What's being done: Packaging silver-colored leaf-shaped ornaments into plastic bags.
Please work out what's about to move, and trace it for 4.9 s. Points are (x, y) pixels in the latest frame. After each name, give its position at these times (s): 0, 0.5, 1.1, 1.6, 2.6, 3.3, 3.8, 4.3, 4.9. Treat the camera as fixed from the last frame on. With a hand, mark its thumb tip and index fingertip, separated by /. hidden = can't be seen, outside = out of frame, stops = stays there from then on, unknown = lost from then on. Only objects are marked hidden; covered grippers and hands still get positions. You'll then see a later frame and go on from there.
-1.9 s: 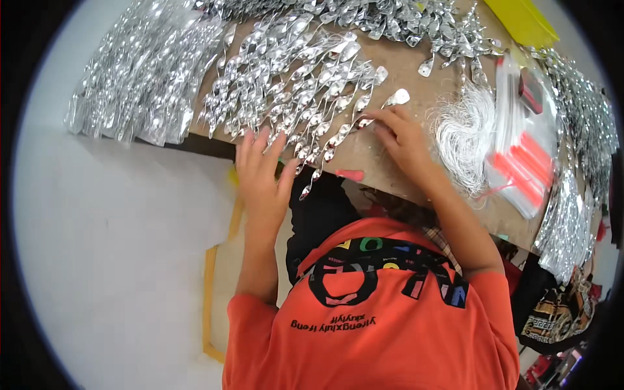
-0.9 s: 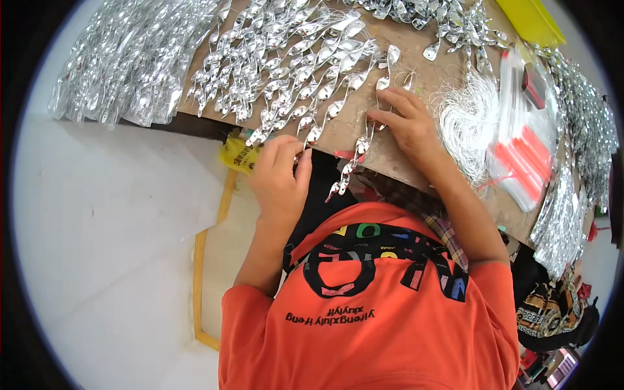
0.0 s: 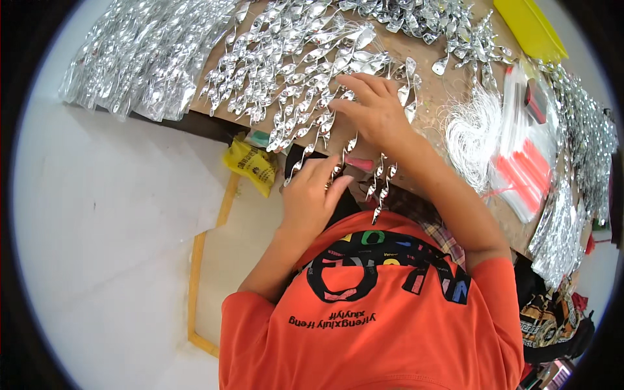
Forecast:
silver twisted leaf ornament: (352, 143) (352, 139) (366, 152) (367, 160) hidden hidden hidden hidden hidden
silver twisted leaf ornament: hidden (328, 102) (349, 110) (336, 109) hidden hidden hidden hidden hidden
pair of silver twisted leaf ornaments: hidden hidden hidden hidden (304, 77) (313, 88) (357, 109) stops
left hand: (344, 179)/(335, 159) (292, 145)/(292, 131) (293, 140)/(290, 125) (288, 136)/(286, 121) (338, 172)/(330, 154) (248, 112)/(248, 103) (251, 124)/(251, 113) (296, 135)/(297, 120) (293, 118)/(288, 105)
right hand: (355, 111)/(337, 104) (358, 110)/(351, 106) (388, 128)/(375, 122) (356, 107)/(336, 97) (351, 76)/(336, 62) (372, 81)/(358, 69) (394, 83)/(373, 78) (375, 51)/(367, 47) (418, 84)/(410, 80)

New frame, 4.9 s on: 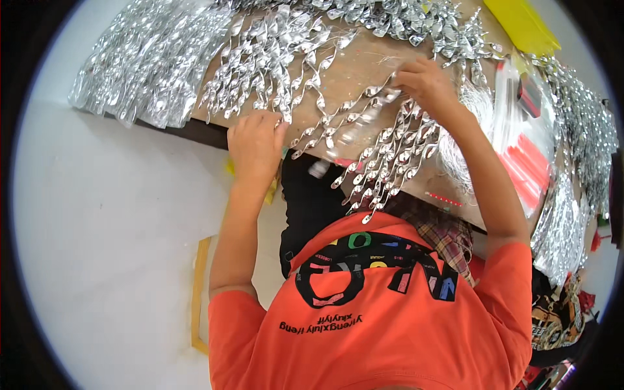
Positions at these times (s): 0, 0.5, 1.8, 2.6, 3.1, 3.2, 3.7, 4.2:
pair of silver twisted leaf ornaments: (349, 111) (347, 127) hidden hidden hidden hidden hidden hidden
left hand: (284, 124)/(279, 112) (314, 113)/(312, 103) (335, 139)/(332, 124) (336, 139)/(338, 126) (333, 136)/(336, 123) (338, 139)/(340, 125) (264, 89)/(251, 82) (259, 96)/(254, 90)
right hand: (403, 84)/(394, 81) (357, 116)/(356, 109) (366, 123)/(353, 117) (371, 122)/(360, 114) (397, 130)/(382, 121) (400, 124)/(377, 116) (386, 118)/(369, 112) (391, 115)/(370, 101)

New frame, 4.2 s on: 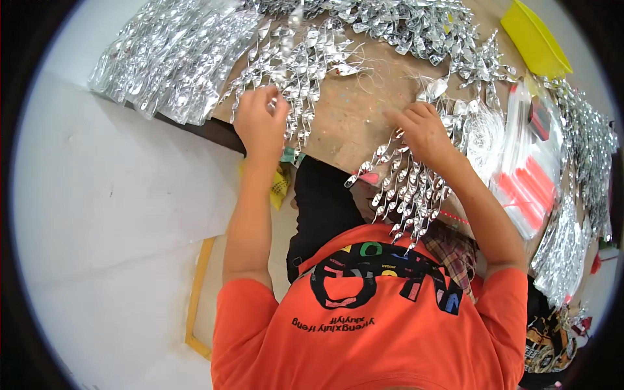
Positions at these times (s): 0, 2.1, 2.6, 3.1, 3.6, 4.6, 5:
silver twisted leaf ornament: hidden hidden (269, 80) (273, 81) (389, 135) hidden hidden
small bunch of silver leaf ornaments: hidden hidden hidden hidden (282, 68) (282, 57) (218, 35)
left hand: (284, 102)/(280, 96) (350, 133)/(342, 117) (270, 92)/(265, 86) (271, 98)/(269, 88) (372, 146)/(373, 134) (267, 79)/(261, 72) (230, 55)/(229, 53)
right hand: (409, 132)/(391, 117) (395, 140)/(394, 128) (394, 139)/(394, 129) (394, 139)/(395, 128) (389, 146)/(393, 120) unknown

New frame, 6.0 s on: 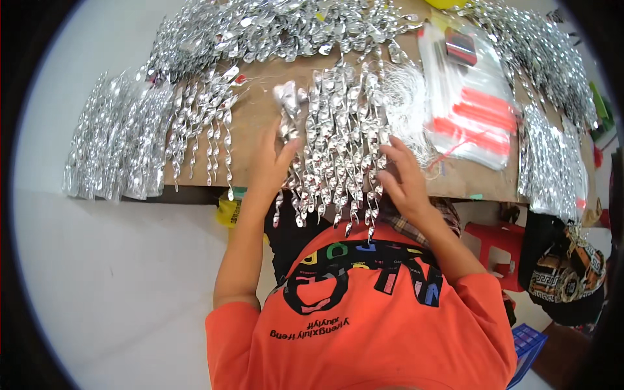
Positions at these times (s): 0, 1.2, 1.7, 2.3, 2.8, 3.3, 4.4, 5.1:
large bundle of silver leaf ornaments: (341, 146) (335, 143) (332, 146) (333, 146) (332, 145) (334, 148) (334, 148) (324, 148)
left hand: (300, 144)/(285, 129) (322, 151)/(305, 128) (319, 151)/(300, 127) (316, 150)/(301, 127) (317, 143)/(295, 119) (314, 142)/(298, 122) (307, 141)/(299, 126) (318, 149)/(299, 123)
right hand: (383, 171)/(384, 145) (303, 64)/(304, 67) (311, 104)/(307, 83) (318, 81)/(319, 69) (340, 83)/(337, 78) (340, 60)/(334, 59) (383, 94)/(381, 82) (351, 172)/(349, 146)

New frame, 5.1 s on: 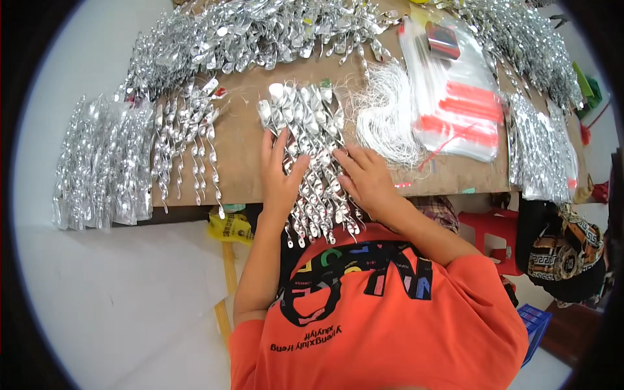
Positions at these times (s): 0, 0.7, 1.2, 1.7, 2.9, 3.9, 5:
large bundle of silver leaf ornaments: (312, 156) (300, 147) stops
clear plastic bag with red strip: (450, 93) (450, 93) (450, 93) (451, 78) (469, 71) (476, 43) (389, 96)
left hand: (306, 157)/(284, 132) (286, 152)/(267, 128) (257, 165)/(247, 149) (260, 169)/(256, 154) unknown
right hand: (342, 178)/(338, 152) (450, 88)/(451, 80) (468, 70)/(474, 56) (466, 71)/(467, 73) (496, 60)/(494, 57) (490, 101)/(487, 89) (372, 159)/(368, 133)

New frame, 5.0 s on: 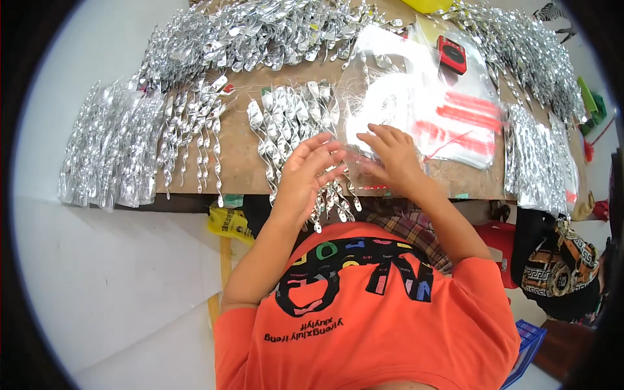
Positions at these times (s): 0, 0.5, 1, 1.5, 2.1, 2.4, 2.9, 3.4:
clear plastic bag with red strip: (385, 102) (386, 102) (361, 147) (380, 131) (392, 132) (432, 172) (449, 153) (453, 136)
left hand: (327, 150)/(330, 139) (347, 162)/(355, 154) (341, 147)/(356, 138) (346, 144)/(354, 135) (370, 184)/(397, 170) (374, 171)/(393, 159) (464, 289)/(494, 253) (460, 256)/(474, 244)
right hand: (368, 162)/(364, 136) (380, 149)/(382, 144) (361, 152)/(361, 139) (394, 126)/(391, 123) (426, 126)/(432, 123) (472, 172)/(463, 151) (488, 157)/(477, 116) (508, 157)/(505, 91)

